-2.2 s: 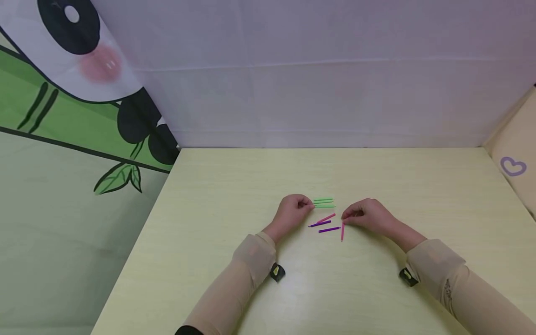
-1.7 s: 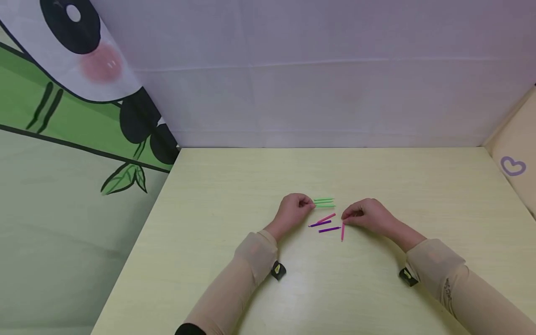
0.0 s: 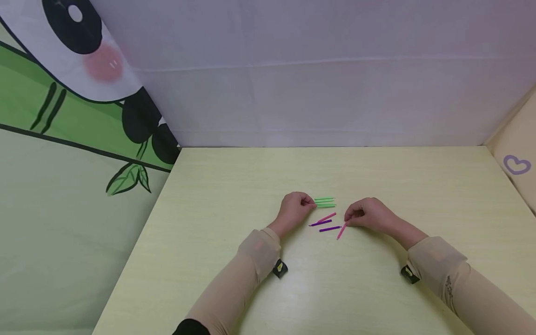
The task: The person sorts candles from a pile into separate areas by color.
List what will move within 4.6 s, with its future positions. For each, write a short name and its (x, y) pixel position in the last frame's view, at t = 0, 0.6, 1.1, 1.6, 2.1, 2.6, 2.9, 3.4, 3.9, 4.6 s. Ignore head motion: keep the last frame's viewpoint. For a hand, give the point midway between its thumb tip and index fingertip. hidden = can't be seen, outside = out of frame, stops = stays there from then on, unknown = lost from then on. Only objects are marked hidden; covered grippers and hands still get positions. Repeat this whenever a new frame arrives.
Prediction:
pink candle: (342, 231) (339, 234) (333, 241) (331, 241) (339, 234) (343, 228) (344, 230) (346, 234) (350, 230) (355, 224)
left hand: (307, 206) (306, 208) (301, 214) (300, 214) (306, 212) (309, 210) (309, 215) (306, 224) (307, 226) (312, 223)
right hand: (338, 223) (339, 227) (334, 235) (332, 234) (339, 229) (345, 224) (346, 226) (347, 231) (351, 229) (357, 222)

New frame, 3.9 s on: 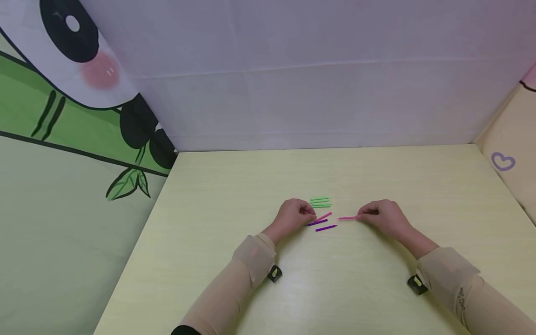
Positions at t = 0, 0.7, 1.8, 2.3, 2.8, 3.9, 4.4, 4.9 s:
pink candle: (348, 218) (353, 211) (356, 207) (356, 207) stops
right hand: (349, 217) (354, 210) (357, 206) (357, 206) (358, 205) (357, 205) (358, 206) (358, 211)

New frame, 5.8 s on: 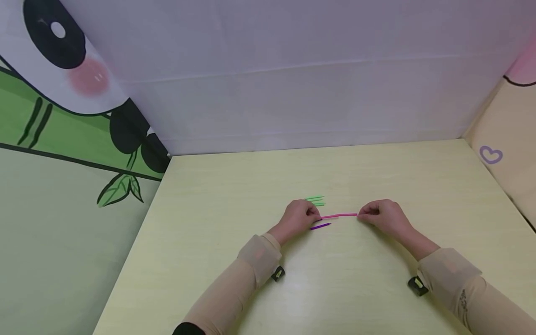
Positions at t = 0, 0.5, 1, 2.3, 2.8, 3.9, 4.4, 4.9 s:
pink candle: (329, 217) (334, 214) (337, 214) (343, 214) (344, 215) (344, 219) (343, 219) hidden
left hand: (312, 218) (317, 215) (320, 215) (326, 214) stops
right hand: (350, 217) (350, 218) (348, 221) (341, 224) (338, 225) (328, 231) stops

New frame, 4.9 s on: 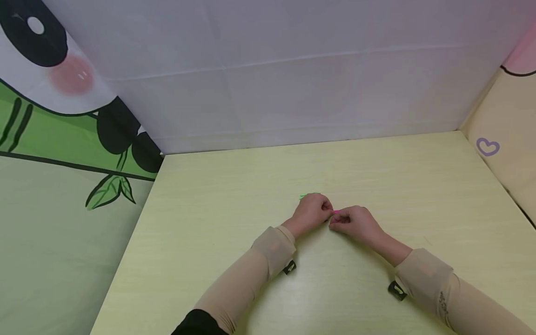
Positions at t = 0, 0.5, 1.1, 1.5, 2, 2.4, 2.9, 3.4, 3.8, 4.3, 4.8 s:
left hand: (322, 211) (322, 211) (317, 212) (314, 214) (309, 215) (306, 217) (302, 219) (297, 219) (294, 219) (290, 222) (288, 222)

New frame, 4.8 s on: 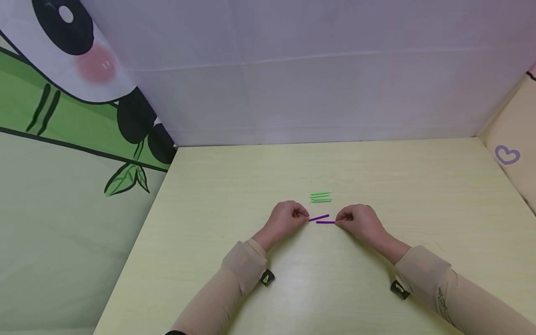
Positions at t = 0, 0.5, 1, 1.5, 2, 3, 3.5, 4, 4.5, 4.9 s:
purple candle: (326, 222) (326, 222) (328, 219) (329, 222) (327, 228) (324, 235) (323, 239) (322, 244) stops
right hand: (328, 223) (328, 223) (330, 220) (330, 223) (329, 229) (327, 236) (326, 239) (325, 242) (325, 246) (326, 247)

